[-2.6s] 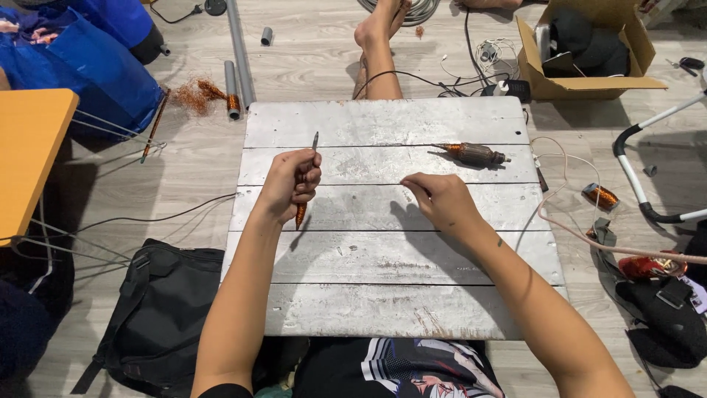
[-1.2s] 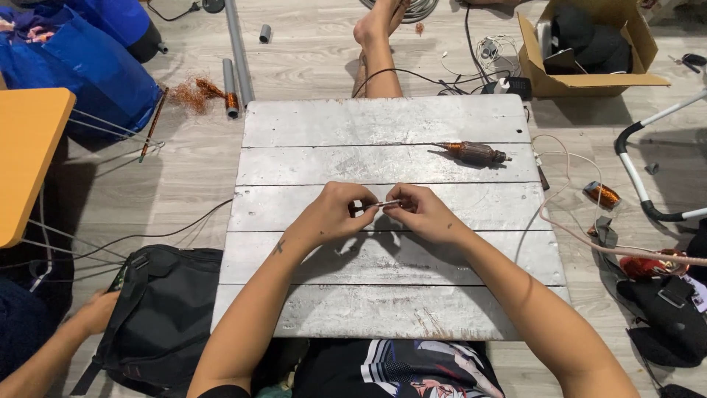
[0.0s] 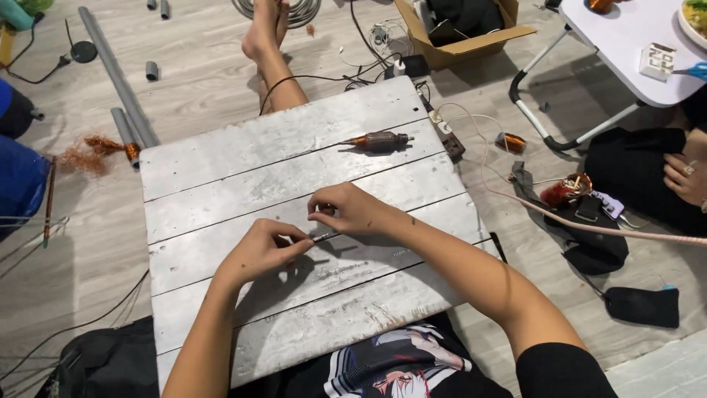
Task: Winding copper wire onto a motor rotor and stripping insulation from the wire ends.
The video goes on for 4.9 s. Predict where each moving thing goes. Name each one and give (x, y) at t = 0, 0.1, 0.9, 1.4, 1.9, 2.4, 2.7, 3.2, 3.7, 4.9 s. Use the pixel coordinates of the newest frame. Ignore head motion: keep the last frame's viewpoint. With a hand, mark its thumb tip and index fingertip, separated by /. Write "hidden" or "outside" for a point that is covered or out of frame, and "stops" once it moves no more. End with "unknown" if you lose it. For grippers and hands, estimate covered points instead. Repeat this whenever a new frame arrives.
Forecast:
small motor rotor with copper winding and thin shaft: (300, 243) (300, 242) (295, 252) (253, 226) (275, 241) (263, 232) (280, 253) (263, 233) (277, 240) (277, 228)
left hand: (304, 247)/(309, 246) (307, 243)/(308, 246) (308, 259)/(310, 259) (266, 227)/(271, 226) (287, 243)/(292, 239) (276, 232)/(280, 225) (291, 260)/(297, 256) (277, 238)/(282, 230) (280, 242)/(281, 249) (272, 237)/(285, 241)
right hand: (314, 216)/(315, 215) (310, 221)/(312, 217) (309, 220)/(308, 213) (299, 240)/(302, 238) (296, 221)/(295, 219) (299, 235)/(302, 232) (298, 224)/(296, 221) (302, 233)/(303, 230) (310, 239)/(302, 235) (340, 217)/(338, 215)

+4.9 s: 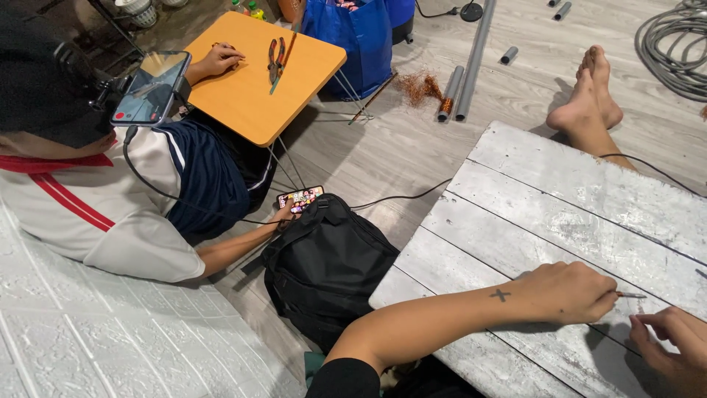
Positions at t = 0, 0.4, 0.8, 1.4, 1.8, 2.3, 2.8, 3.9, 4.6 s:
small motor rotor with copper winding and thin shaft: (614, 294) (604, 294) (604, 324) (593, 281) (594, 288) (598, 288) (592, 278) (612, 299) (613, 306)
left hand: (610, 299)/(598, 307) (618, 300)/(602, 302) (612, 334)/(604, 327) (620, 295)/(610, 294) (622, 298)/(596, 295) (625, 299)/(597, 297) (620, 287)/(599, 288) (631, 307)/(612, 303) (643, 320)/(622, 314)
right hand: (635, 325)/(638, 322) (629, 327)/(636, 325) (630, 325)/(630, 317) (619, 319)/(633, 320) (624, 309)/(640, 309) outside (670, 324)/(655, 304) (646, 299)/(642, 291) (633, 309)/(631, 306)

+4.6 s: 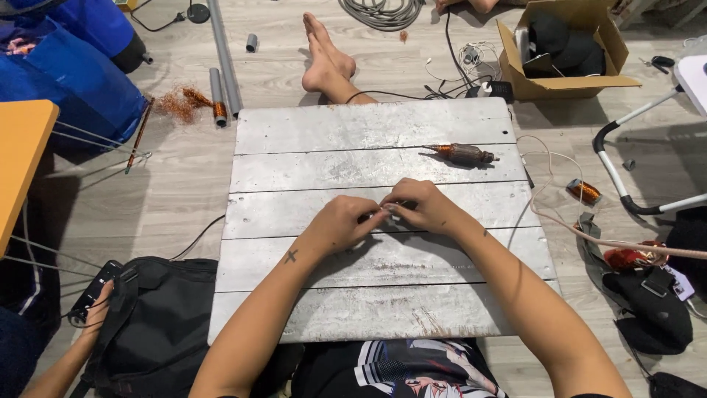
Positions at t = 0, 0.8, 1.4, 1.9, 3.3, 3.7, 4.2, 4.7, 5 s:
small motor rotor with copper winding and thin shaft: (368, 214) (365, 201) (380, 214) (371, 185) (375, 190) (372, 186) (376, 186) (374, 190) (374, 191)
left hand: (385, 214)/(377, 217) (376, 202)/(369, 206) (383, 217)/(379, 224) (382, 186)/(381, 198) (386, 183)/(386, 195) (385, 180)/(386, 188) (383, 184)/(384, 189) (385, 186)/(387, 192) (386, 187)/(390, 191)
right hand: (388, 207)/(387, 205) (389, 211)/(387, 207) (395, 198)/(394, 197) (398, 195)/(396, 192) (396, 197)/(395, 190) (404, 187)/(402, 182) (406, 182)/(399, 184) (397, 193)/(392, 195) (394, 196)/(408, 199)

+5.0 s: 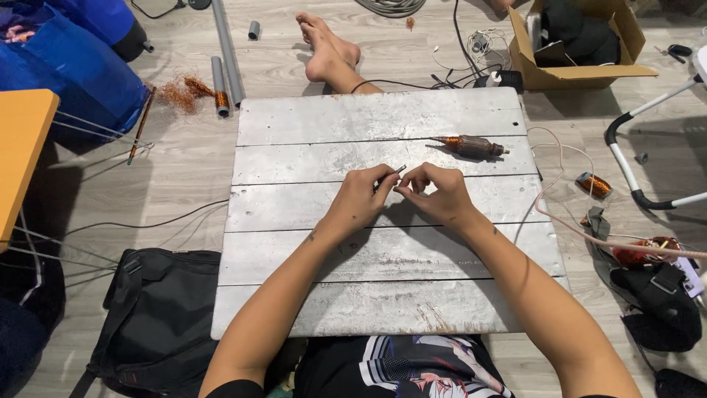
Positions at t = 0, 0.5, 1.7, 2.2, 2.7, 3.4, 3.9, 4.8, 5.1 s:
small motor rotor with copper winding and thin shaft: (380, 181) (370, 172) (367, 172) (373, 183) (383, 186) (382, 206) (373, 180) (365, 199) (371, 215)
left hand: (393, 177)/(397, 182) (381, 162)/(390, 170) (377, 165)/(385, 176) (387, 181)/(393, 191) (391, 182)/(389, 186) (388, 208)/(378, 215) (376, 180)/(374, 180) (381, 208)/(384, 215) (380, 226)/(379, 231)
right hand: (401, 187)/(416, 190) (402, 179)/(412, 181) (402, 173)/(399, 177) (404, 173)/(397, 166) (401, 186)/(399, 181) (399, 186)/(401, 184) (398, 192)/(398, 190) (391, 191)/(389, 190) (392, 191)/(393, 192)

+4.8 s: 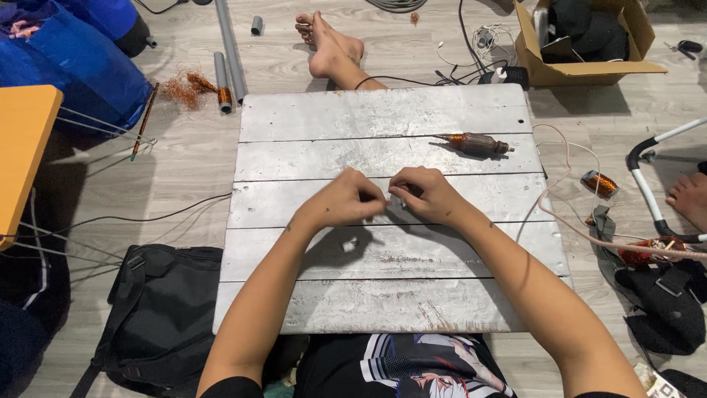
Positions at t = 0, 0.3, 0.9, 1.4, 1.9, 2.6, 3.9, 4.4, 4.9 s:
small motor rotor with copper winding and thin shaft: (367, 197) (373, 213) (374, 220) (360, 189) (378, 226) (369, 192) (374, 222) (371, 197) (372, 213)
left hand: (382, 206)/(385, 213) (382, 224)/(381, 229) (378, 222)/(385, 233) (362, 191)/(368, 199) (383, 232)/(385, 242) (375, 195)/(377, 206) (381, 224)/(385, 236) (372, 202)/(375, 212) (381, 215)/(385, 226)
right hand: (393, 189)/(391, 187) (394, 188)/(394, 189) (391, 200)/(387, 199) (382, 215)/(387, 211) (388, 198)/(388, 197) (388, 204)/(388, 200) (390, 201)/(388, 199) (391, 199)/(391, 197) (395, 200)/(394, 198)

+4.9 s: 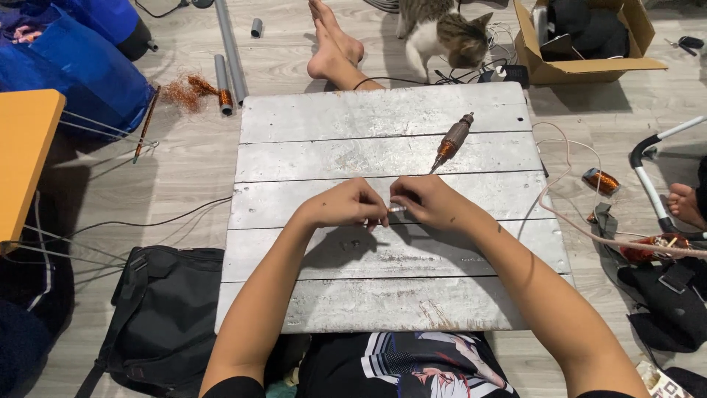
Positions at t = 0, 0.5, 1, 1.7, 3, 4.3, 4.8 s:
small motor rotor with copper winding and thin shaft: (373, 212) (372, 197) (384, 223) (380, 221) (372, 195) (377, 219) (366, 191)
left hand: (382, 213)/(386, 225) (378, 202)/(380, 213) (394, 228)/(396, 240) (389, 225)/(390, 235) (382, 196)/(386, 206) (385, 221)/(387, 233) (371, 193)/(377, 205)

